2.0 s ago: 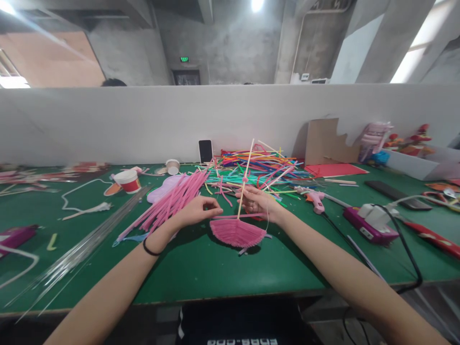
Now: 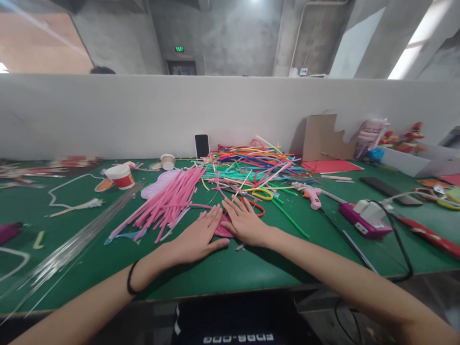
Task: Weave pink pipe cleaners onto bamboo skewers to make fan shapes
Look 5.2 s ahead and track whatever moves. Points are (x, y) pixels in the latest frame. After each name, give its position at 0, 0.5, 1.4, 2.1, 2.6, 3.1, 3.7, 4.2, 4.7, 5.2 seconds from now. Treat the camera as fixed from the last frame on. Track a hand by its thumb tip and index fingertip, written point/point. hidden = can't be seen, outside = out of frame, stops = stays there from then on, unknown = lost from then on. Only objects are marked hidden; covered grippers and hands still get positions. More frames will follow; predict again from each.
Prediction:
pink woven fan on bamboo skewer: (224, 227) (224, 225) (216, 223) (214, 223) (218, 225) (216, 225) (216, 225) (215, 223) (216, 231) (220, 232)
single pink pipe cleaner: (204, 207) (225, 211) (211, 208) (201, 202) (200, 203) (201, 203) (210, 203) (212, 200) (212, 188) (223, 185)
left hand: (229, 242)/(225, 211) (221, 212)/(221, 202) (201, 197)/(204, 197) (190, 192)/(172, 196) unknown
right hand: (222, 223)/(221, 205) (237, 214)/(244, 211) (232, 217)/(229, 218) (229, 219)/(227, 218) (231, 216)/(228, 216) (229, 218)/(227, 217) (229, 220)/(226, 219) (228, 221)/(225, 220) (230, 226)/(227, 225) (228, 211)/(227, 210)

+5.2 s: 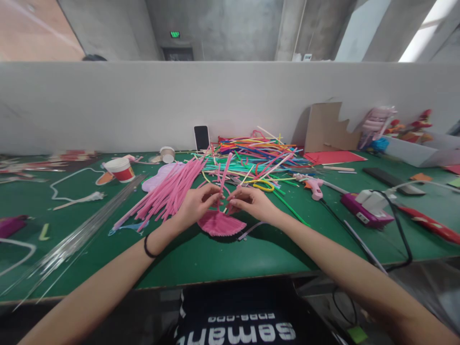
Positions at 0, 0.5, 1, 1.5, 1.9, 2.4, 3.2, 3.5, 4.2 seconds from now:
pink woven fan on bamboo skewer: (221, 223) (225, 221) (228, 220) (231, 221) (232, 223) (227, 218) (223, 232) (227, 226) (227, 208)
single pink pipe cleaner: (224, 176) (229, 180) (233, 191) (241, 184) (231, 188) (244, 184) (236, 183) (238, 184) (249, 184)
left hand: (222, 195)/(222, 194) (226, 197)/(224, 193) (226, 207)/(226, 201) (230, 212)/(226, 203) (231, 212)/(229, 208) (222, 205)/(223, 202) (226, 203)/(225, 208) (227, 203)/(225, 208) (215, 200)/(213, 204)
right hand: (229, 203)/(228, 202) (227, 202)/(228, 191) (227, 202)/(228, 201) (228, 201)/(227, 201) (227, 200)/(226, 203) (225, 197)/(222, 196) (227, 192)/(226, 194) (233, 188)/(233, 191) (246, 182)/(247, 187)

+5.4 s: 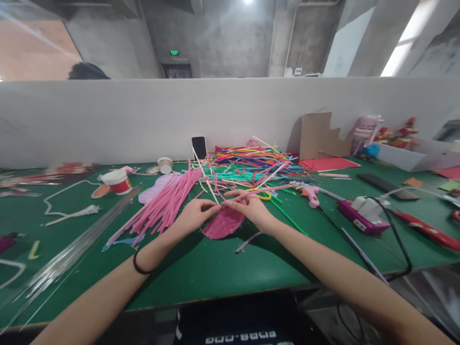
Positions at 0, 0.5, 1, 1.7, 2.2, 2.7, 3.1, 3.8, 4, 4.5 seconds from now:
pink woven fan on bamboo skewer: (224, 222) (231, 205) (239, 196) (231, 210) (229, 219) (232, 219) (232, 220) (233, 231) stops
single pink pipe cleaner: (248, 192) (253, 175) (267, 159) (251, 189) (250, 191) (248, 187) (245, 191) (237, 196) (238, 205) (240, 198)
left hand: (225, 207)/(223, 214) (218, 198)/(221, 199) (223, 207)/(221, 212) (219, 206)/(215, 207) (223, 211)/(224, 211) (225, 211)/(225, 212) (225, 212)/(225, 214) (223, 218)/(222, 218) stops
right hand: (226, 204)/(225, 197) (231, 195)/(235, 203) (243, 185)/(243, 191) (232, 200)/(239, 195) (227, 213)/(235, 199) (225, 210)/(229, 207) (226, 212)/(232, 201) (224, 215)/(229, 219) (224, 217)/(224, 220) (226, 216)/(224, 220)

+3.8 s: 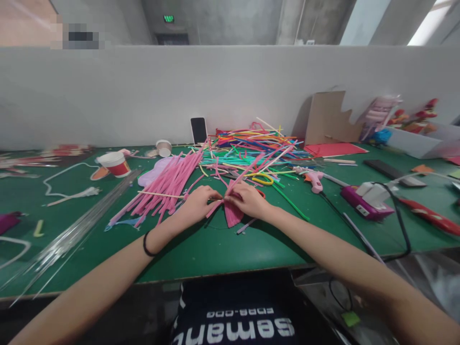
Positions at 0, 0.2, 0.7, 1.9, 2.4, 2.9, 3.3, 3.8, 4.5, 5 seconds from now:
pink woven fan on bamboo skewer: (233, 214) (233, 214) (232, 215) (231, 216) (233, 211) (236, 198) (237, 198) (238, 201) (239, 200) (232, 177)
single pink pipe cleaner: (238, 180) (238, 189) (240, 182) (233, 183) (231, 182) (241, 170) (230, 173) (229, 174) (230, 174) (230, 154)
left hand: (223, 201)/(222, 202) (224, 202)/(223, 202) (223, 202)/(221, 203) (224, 208)/(223, 202) (223, 205)/(223, 198) (227, 201)/(223, 205) (231, 202)/(223, 199) (230, 205)/(223, 200) (231, 201)/(224, 198) (221, 186)/(219, 187)
right hand: (224, 198)/(229, 203) (224, 200)/(224, 204) (226, 200)/(224, 204) (223, 199)/(227, 202) (222, 193)/(226, 196) (228, 184)/(231, 176) (226, 187)/(232, 172) (225, 189)/(230, 176) (226, 188)/(231, 176) (229, 184)/(233, 172)

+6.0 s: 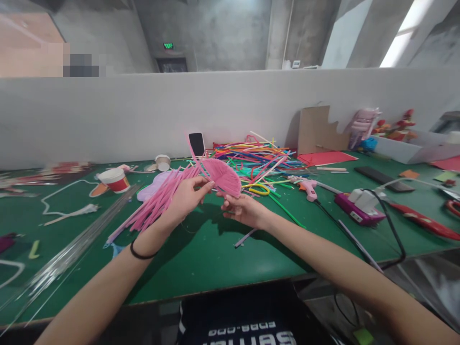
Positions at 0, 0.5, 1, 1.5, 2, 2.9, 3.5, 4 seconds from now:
pink woven fan on bamboo skewer: (222, 177) (224, 184) (224, 187) (225, 193) (226, 192) (224, 191) (217, 181) (207, 175)
single pink pipe cleaner: (198, 163) (204, 159) (194, 173) (198, 180) (205, 186) (201, 174) (184, 167) (174, 169)
left hand: (218, 183)/(212, 192) (220, 185)/(215, 192) (217, 188)/(212, 194) (220, 196)/(216, 208) (223, 198)/(218, 207) (225, 198)/(219, 204) (216, 188)/(212, 197) (213, 185)/(206, 197)
right hand: (225, 197)/(219, 196) (221, 207)/(224, 208) (230, 210)/(229, 209) (233, 212)/(229, 210) (232, 193)/(228, 194) (229, 190)/(226, 197) (226, 201)/(226, 202) (228, 196)/(226, 198)

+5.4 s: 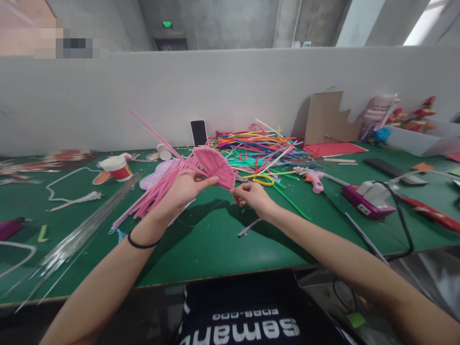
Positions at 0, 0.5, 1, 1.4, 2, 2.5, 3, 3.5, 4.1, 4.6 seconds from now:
pink woven fan on bamboo skewer: (214, 167) (208, 164) (216, 193) stops
single pink pipe cleaner: (176, 153) (174, 157) (195, 183) (198, 187) stops
left hand: (221, 180)/(212, 188) (213, 173)/(204, 183) (213, 199)/(203, 204) (228, 234)/(234, 208) (226, 235)/(233, 207) (225, 242)/(232, 210) stops
right hand: (227, 192)/(233, 198) (228, 187)/(223, 191) (229, 208)/(233, 212) (234, 215)/(233, 213) (232, 213)/(231, 212) (232, 210)/(230, 212) (234, 213)/(232, 209) (232, 211)/(229, 211) (232, 209)/(230, 209) (240, 209)/(235, 210)

